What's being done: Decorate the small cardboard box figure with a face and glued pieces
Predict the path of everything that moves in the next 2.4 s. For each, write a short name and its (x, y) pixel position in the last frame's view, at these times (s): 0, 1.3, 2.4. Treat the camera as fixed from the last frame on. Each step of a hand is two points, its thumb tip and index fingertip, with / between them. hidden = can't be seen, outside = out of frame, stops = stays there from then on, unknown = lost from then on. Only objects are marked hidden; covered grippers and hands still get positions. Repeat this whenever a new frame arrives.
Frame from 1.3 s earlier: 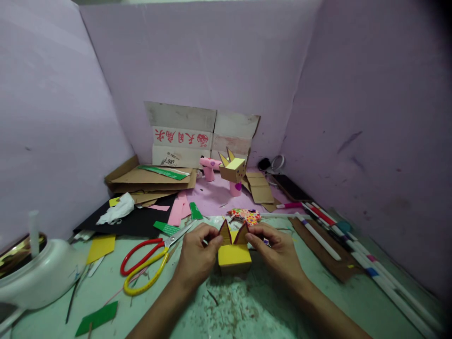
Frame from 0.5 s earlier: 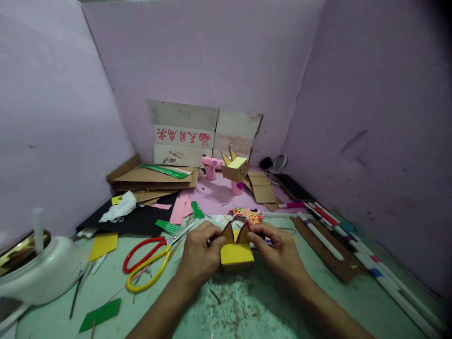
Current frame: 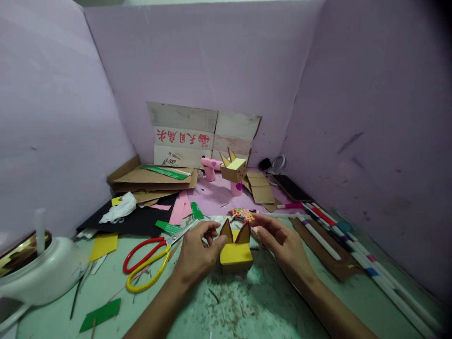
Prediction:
cardboard box head with yellow top and pointed ears: (236, 251) (236, 242) (214, 223)
left hand: (222, 236)/(222, 230) (237, 264)/(233, 235) (213, 236)/(206, 218)
right hand: (256, 228)/(250, 218) (252, 255)/(242, 217) (262, 224)/(258, 216)

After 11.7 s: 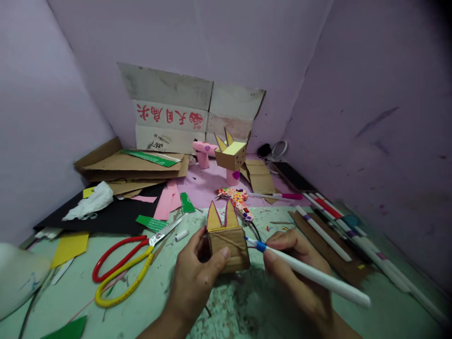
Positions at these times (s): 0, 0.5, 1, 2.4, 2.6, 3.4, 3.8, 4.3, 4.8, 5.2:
white marker with blue band: (308, 271) (302, 277) (299, 275) (298, 276) (297, 275) (295, 275) (297, 274) (290, 284) (278, 281) (277, 280)
left hand: (229, 244)/(218, 222) (232, 246)/(220, 224) (233, 247)/(217, 223) (233, 247)/(220, 225) (232, 247)/(220, 226) (232, 247)/(219, 224) (232, 246)/(217, 222) (233, 253)/(228, 228) (231, 258)/(233, 230) (231, 257)/(234, 231)
right hand: (265, 248)/(268, 255) (261, 249)/(266, 261) (260, 247)/(263, 258) (258, 248)/(263, 259) (258, 246)/(263, 259) (257, 249)/(262, 260) (257, 248)/(262, 257) (251, 257)/(255, 265) (243, 257)/(247, 263) (242, 258)/(246, 262)

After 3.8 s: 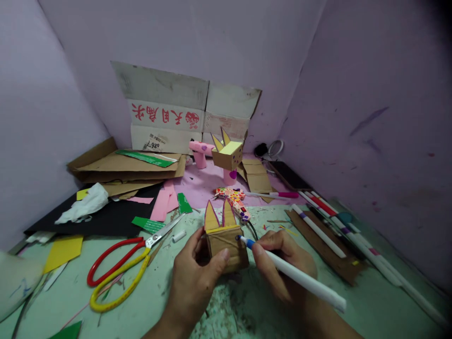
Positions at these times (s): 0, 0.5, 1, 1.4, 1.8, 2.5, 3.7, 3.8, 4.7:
white marker with blue band: (293, 272) (286, 283) (275, 280) (274, 279) (272, 277) stops
left hand: (229, 247)/(214, 223) (230, 254)/(226, 228) (228, 258)/(230, 230) stops
right hand: (254, 247)/(259, 257) (248, 257)/(252, 265) (240, 257)/(244, 263) (240, 258)/(243, 262) (237, 256)/(240, 259) (241, 252)/(243, 261) (239, 256)/(241, 261) (241, 257)/(244, 263) (238, 254)/(242, 260)

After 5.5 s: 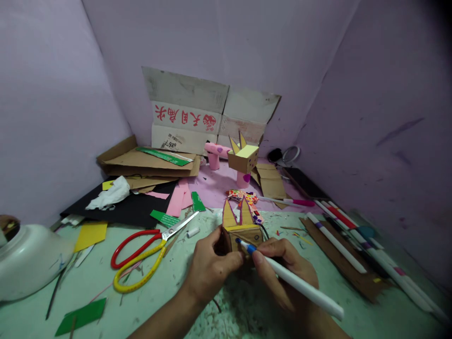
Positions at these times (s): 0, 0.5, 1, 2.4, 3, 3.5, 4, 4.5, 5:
white marker with blue band: (292, 278) (292, 277) (291, 279) (332, 276) (316, 272) (313, 270) stops
right hand: (256, 255)/(258, 261) (256, 255)/(258, 262) (255, 256)/(258, 262) (286, 245)/(291, 256) (276, 245)/(278, 254) stops

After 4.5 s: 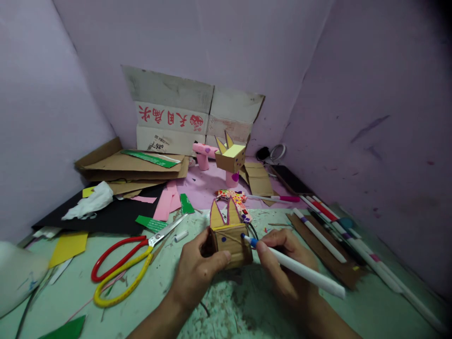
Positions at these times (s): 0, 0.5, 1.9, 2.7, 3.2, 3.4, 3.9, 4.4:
cardboard box head with yellow top and pointed ears: (230, 242) (230, 242) (230, 242) (231, 242) (231, 242) (231, 242) (227, 238) (202, 224)
white marker with blue band: (295, 266) (295, 266) (298, 265) (297, 265) (296, 266) (295, 267) (319, 258) (269, 235)
left hand: (232, 252)/(233, 231) (232, 251)/(233, 230) (232, 254)/(233, 231) (232, 253)/(233, 231) (232, 253)/(233, 231) (232, 253)/(233, 230) (226, 249)/(229, 227) (201, 231)/(197, 214)
right hand: (258, 242)/(260, 253) (259, 242)/(261, 252) (261, 243)/(264, 253) (261, 242)/(264, 253) (260, 243)/(262, 253) (259, 242)/(262, 254) (286, 223)/(279, 218) (269, 232)/(261, 220)

